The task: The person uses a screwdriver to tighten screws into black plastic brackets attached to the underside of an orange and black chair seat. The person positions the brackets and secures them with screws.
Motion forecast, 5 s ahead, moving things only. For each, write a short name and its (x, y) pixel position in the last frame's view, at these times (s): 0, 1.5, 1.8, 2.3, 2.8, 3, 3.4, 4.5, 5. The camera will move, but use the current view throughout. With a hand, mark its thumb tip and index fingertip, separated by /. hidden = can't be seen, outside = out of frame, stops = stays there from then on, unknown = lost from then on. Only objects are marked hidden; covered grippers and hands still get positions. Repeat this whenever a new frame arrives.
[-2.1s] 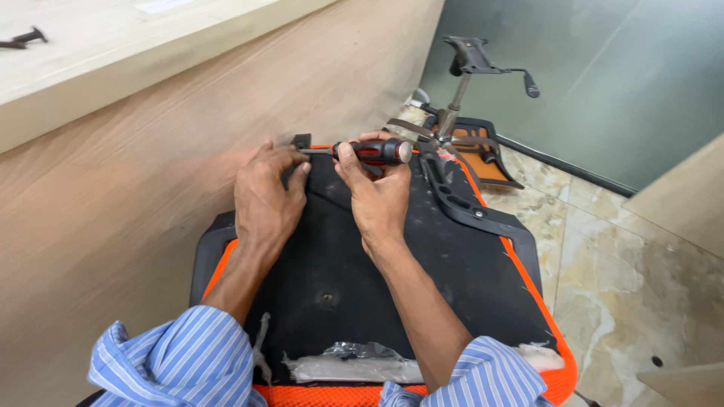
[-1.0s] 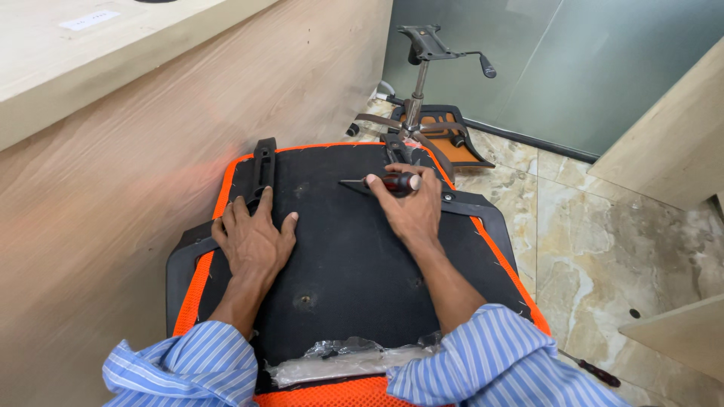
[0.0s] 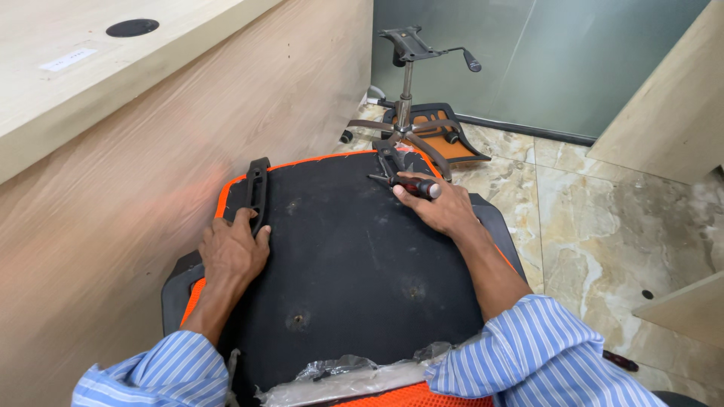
red and black screwdriver: (411, 185) (449, 184) (435, 186) (423, 191) (422, 193) (420, 194) (411, 190) (411, 195) (412, 199)
left hand: (268, 231)/(252, 215) (302, 218)/(284, 196) (296, 211)/(284, 193) (287, 215)/(276, 197) (286, 215)/(275, 196) (285, 218)/(271, 201) (280, 226)/(262, 213) (285, 225)/(269, 209) (282, 226)/(267, 208)
right hand: (395, 191)/(402, 178) (426, 184)/(443, 169) (412, 194)/(427, 172) (402, 201)/(416, 178) (403, 199)/(414, 178) (403, 201)/(412, 178) (396, 201)/(401, 178) (396, 205)/(403, 181) (397, 211)/(402, 183)

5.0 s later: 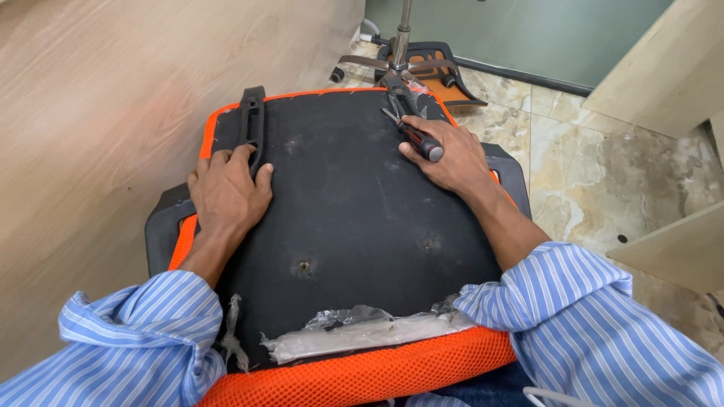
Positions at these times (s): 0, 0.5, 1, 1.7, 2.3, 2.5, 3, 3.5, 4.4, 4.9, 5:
red and black screwdriver: (416, 136) (417, 139) (415, 143) (407, 137) (409, 137) (411, 135) (408, 137) (403, 140) (406, 162) (353, 159) (337, 158)
left hand: (268, 169)/(250, 149) (271, 174)/(254, 153) (267, 177)/(251, 154) (260, 185)/(242, 162) (262, 176)/(245, 153) (264, 177)/(247, 153) (263, 174)/(247, 150) (259, 180)/(244, 158) (258, 187)/(238, 158) (258, 188)/(221, 172) (259, 190)/(222, 175)
right hand: (399, 149)/(405, 118) (403, 155)/(411, 124) (397, 157)/(408, 123) (391, 154)/(402, 121) (392, 150)/(405, 117) (391, 147)/(405, 114) (390, 150)/(403, 116) (385, 154)/(396, 118) (385, 168)/(401, 145) (342, 152)/(359, 141) (329, 150)/(342, 141)

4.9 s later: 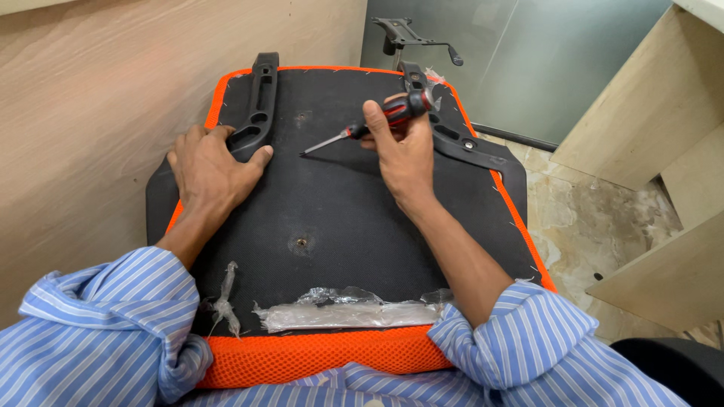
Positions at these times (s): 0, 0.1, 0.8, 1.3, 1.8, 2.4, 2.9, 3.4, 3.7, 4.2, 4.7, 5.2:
red and black screwdriver: (379, 120) (363, 116) (341, 131) (329, 158) (272, 120) outside outside outside outside (78, 6) (96, 21) (176, 35)
left hand: (267, 155)/(229, 135) (268, 156)/(229, 138) (261, 158)/(225, 131) (257, 158)/(240, 132) (197, 129)/(196, 108) outside outside outside outside outside outside outside
right hand: (370, 106)/(385, 106) (359, 99)/(368, 103) (337, 122)/(340, 130) (309, 154)/(307, 150) (264, 103)/(253, 106) outside outside outside outside outside/(72, 5) outside/(88, 21) (211, 19)/(163, 31)

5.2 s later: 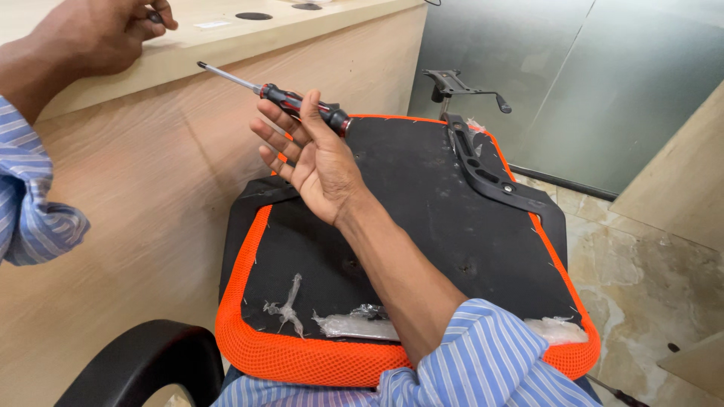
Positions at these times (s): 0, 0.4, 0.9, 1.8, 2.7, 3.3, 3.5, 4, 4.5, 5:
red and black screwdriver: (288, 102) (402, 135) (449, 174) (436, 177) (437, 176) (435, 166) (429, 167) (423, 177) (428, 180) (438, 184)
black screw: (155, 17) (258, 99) (359, 179) (356, 177) (354, 177) (347, 184) (332, 185) (329, 198) (333, 207) (350, 237)
left hand: (165, 25)/(169, 24) (313, 139)/(324, 122) (361, 187)/(362, 174) (357, 185)/(362, 171) (358, 191)/(359, 161) (315, 207)/(318, 186) (310, 225)/(317, 203) (310, 249)/(318, 231) (294, 224)/(296, 211) (299, 227)/(301, 215)
right hand: (317, 92)/(277, 98) (429, 122)/(400, 131) (449, 167)/(485, 166) (431, 175)/(466, 166) (426, 176)/(461, 163) (434, 162)/(469, 142) (435, 163)/(470, 143) (430, 170)/(457, 157) (437, 169)/(460, 160) (451, 168)/(470, 146)

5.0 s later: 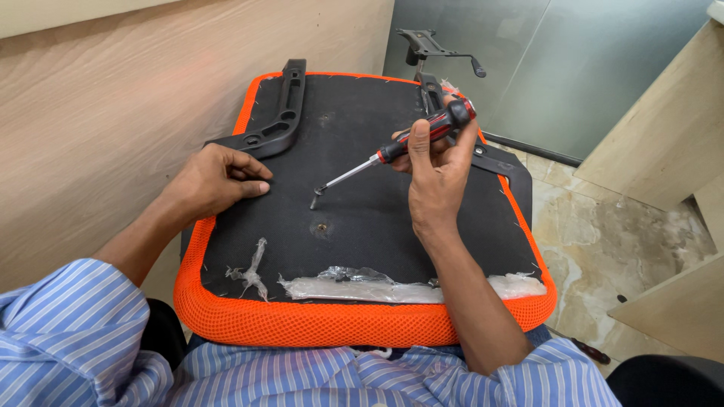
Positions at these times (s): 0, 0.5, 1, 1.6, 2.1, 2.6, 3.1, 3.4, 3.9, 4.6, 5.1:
red and black screwdriver: (407, 141) (416, 148) (419, 147) (411, 149) (409, 151) (411, 150) (409, 151) (406, 149) (400, 145) (406, 149) (381, 129)
black screw: (316, 197) (327, 211) (330, 214) (323, 220) (323, 221) (325, 220) (325, 222) (323, 222) (321, 212) (325, 222) (324, 215)
right hand: (420, 123)/(441, 102) (428, 124)/(452, 94) (437, 123)/(459, 94) (425, 127)/(446, 95) (425, 127)/(448, 93) (428, 127)/(446, 96) (425, 127)/(444, 98) (419, 129)/(441, 98) (410, 131)/(439, 95) (417, 129)/(441, 96) (373, 127)/(414, 66)

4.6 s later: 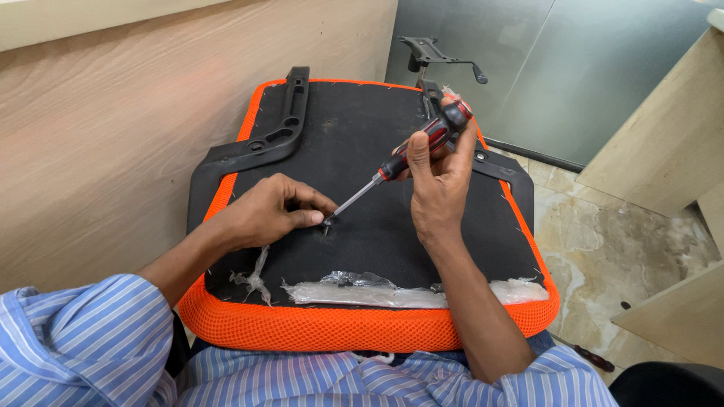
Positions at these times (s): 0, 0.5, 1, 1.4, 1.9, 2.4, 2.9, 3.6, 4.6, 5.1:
red and black screwdriver: (407, 154) (383, 134) (356, 118) (345, 121) (345, 122) (333, 124) (345, 120) (358, 118) (358, 121) (348, 129)
left hand: (321, 221)/(337, 208) (326, 231)/(334, 220) (330, 229)/(332, 220) (328, 227)/(331, 219) (329, 223)/(328, 219) (327, 231)/(319, 232) (329, 224)/(332, 225) (331, 229)/(335, 216) (330, 235)/(337, 223) (327, 238)/(330, 231)
right hand: (418, 134)/(442, 103) (375, 132)/(416, 73) (335, 149)/(345, 109) (329, 171)/(329, 139) (329, 171)/(329, 136) (322, 179)/(331, 138) (325, 174)/(340, 145) (340, 147)/(349, 110) (339, 148)/(342, 114) (326, 167)/(335, 130)

